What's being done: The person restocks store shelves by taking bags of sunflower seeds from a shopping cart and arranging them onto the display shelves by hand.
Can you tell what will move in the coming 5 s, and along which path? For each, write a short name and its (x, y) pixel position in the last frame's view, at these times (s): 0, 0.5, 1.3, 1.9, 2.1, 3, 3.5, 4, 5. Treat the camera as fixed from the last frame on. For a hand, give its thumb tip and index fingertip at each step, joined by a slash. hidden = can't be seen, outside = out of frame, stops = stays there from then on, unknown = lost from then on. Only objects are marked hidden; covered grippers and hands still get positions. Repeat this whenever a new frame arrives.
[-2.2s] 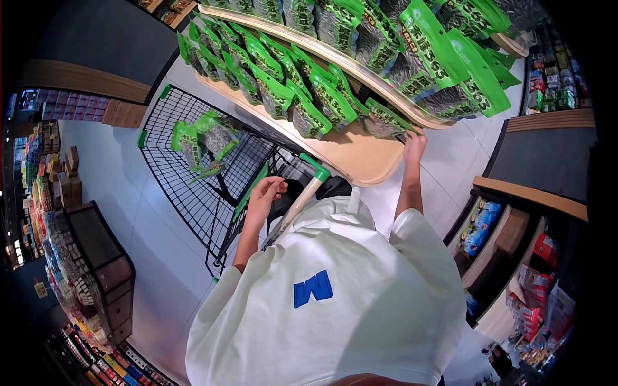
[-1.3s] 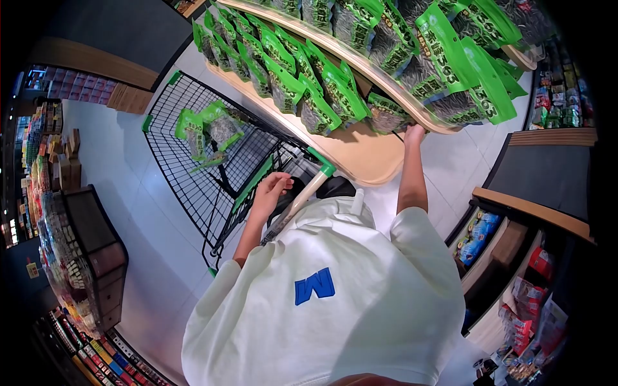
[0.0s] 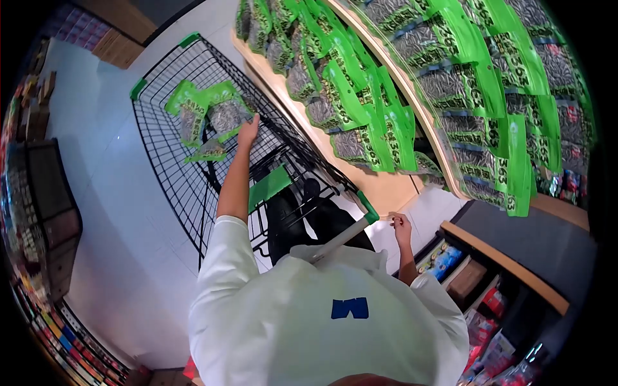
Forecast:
green sunflower seed bag: (227, 113) (249, 114) (414, 217) (410, 186) (416, 184) (416, 187) (394, 210) (417, 199) (428, 188)
left hand: (256, 116)/(250, 128) (232, 109)/(236, 118) (433, 245)/(431, 247) (382, 221)/(383, 218) (376, 221)/(377, 218) (353, 214)/(355, 210) (414, 214)/(406, 223) (427, 214)/(422, 208) (439, 193)/(442, 191)
right hand: (395, 218)/(393, 215) (400, 200)/(400, 197) (433, 235)/(440, 222) (430, 204)/(429, 199) (436, 197)/(435, 192) (434, 211)/(435, 212) (416, 246)/(418, 246) (412, 249)/(421, 235) (397, 239)/(404, 230)

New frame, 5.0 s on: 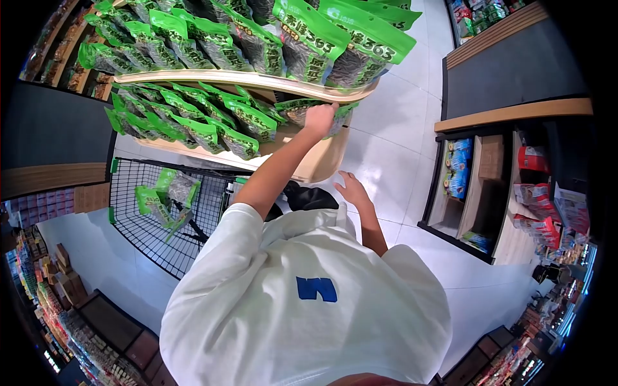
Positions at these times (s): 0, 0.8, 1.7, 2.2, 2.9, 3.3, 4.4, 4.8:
green sunflower seed bag: (178, 223) (178, 223) (179, 222) (156, 224) (317, 149) (306, 140) (295, 137) (294, 134)
left hand: (328, 115)/(332, 111) (203, 211)/(200, 210) (178, 226)/(183, 229) (137, 259)/(134, 254) (301, 141)/(296, 140) (290, 133)/(286, 130) (262, 130)/(264, 124) (258, 134)/(262, 123)
right hand: (335, 184)/(341, 171) (297, 173)/(299, 165) (227, 186)/(226, 172) (231, 202)/(220, 168) (345, 147)/(344, 145) (328, 136)/(329, 135) (319, 135)/(317, 136) (315, 129)/(313, 128)

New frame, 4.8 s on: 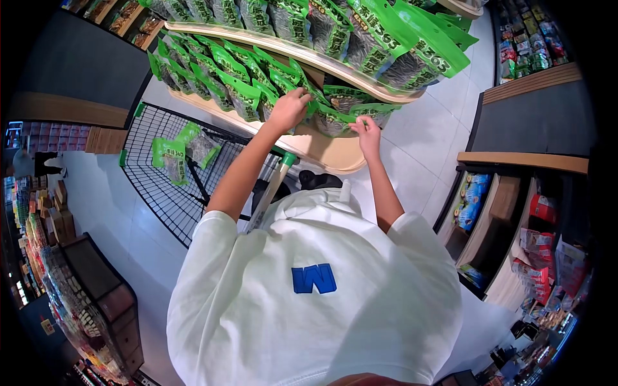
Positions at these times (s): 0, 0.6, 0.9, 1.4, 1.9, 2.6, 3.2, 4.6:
green sunflower seed bag: (173, 160) (173, 160) (173, 160) (173, 160) (176, 166) (275, 138) (354, 140) (373, 134)
left hand: (303, 108)/(310, 98) (239, 139)/(238, 132) (221, 174)/(219, 175) (192, 159)/(178, 165) (166, 166)/(167, 173) (273, 163)/(272, 155) (336, 131)/(331, 130) (318, 140)/(322, 135)
right hand: (358, 119)/(355, 118) (360, 120)/(365, 112) (306, 124)/(306, 118) (248, 160)/(244, 143) (248, 159)/(243, 144) (291, 156)/(281, 126) (371, 150)/(374, 136) (367, 149)/(367, 152)

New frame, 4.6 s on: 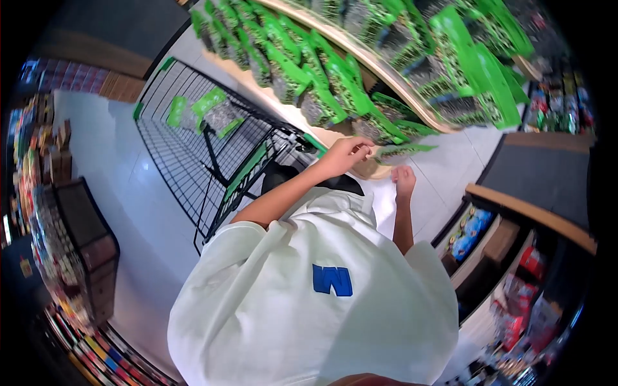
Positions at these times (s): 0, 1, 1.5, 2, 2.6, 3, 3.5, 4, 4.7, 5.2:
green sunflower seed bag: (218, 113) (218, 113) (208, 113) (363, 124) (377, 150) (352, 144) (360, 149) (361, 137) (354, 135) (347, 128)
left hand: (364, 149)/(367, 144) (218, 128)/(221, 134) (220, 155)/(212, 161) (351, 205)/(351, 201) (359, 126)/(356, 111) (333, 129)/(324, 123) (346, 131)/(340, 121) (350, 116)/(349, 107) (345, 119)/(339, 110) (331, 115)/(333, 95)
right hand: (399, 165)/(397, 168) (296, 140)/(293, 124) (267, 146)/(272, 120) (377, 142)/(374, 144) (395, 171)/(395, 160) (371, 156)/(371, 148) (376, 169)/(379, 167) (372, 159)/(373, 157) (372, 148)/(375, 139) (368, 139)/(367, 136)

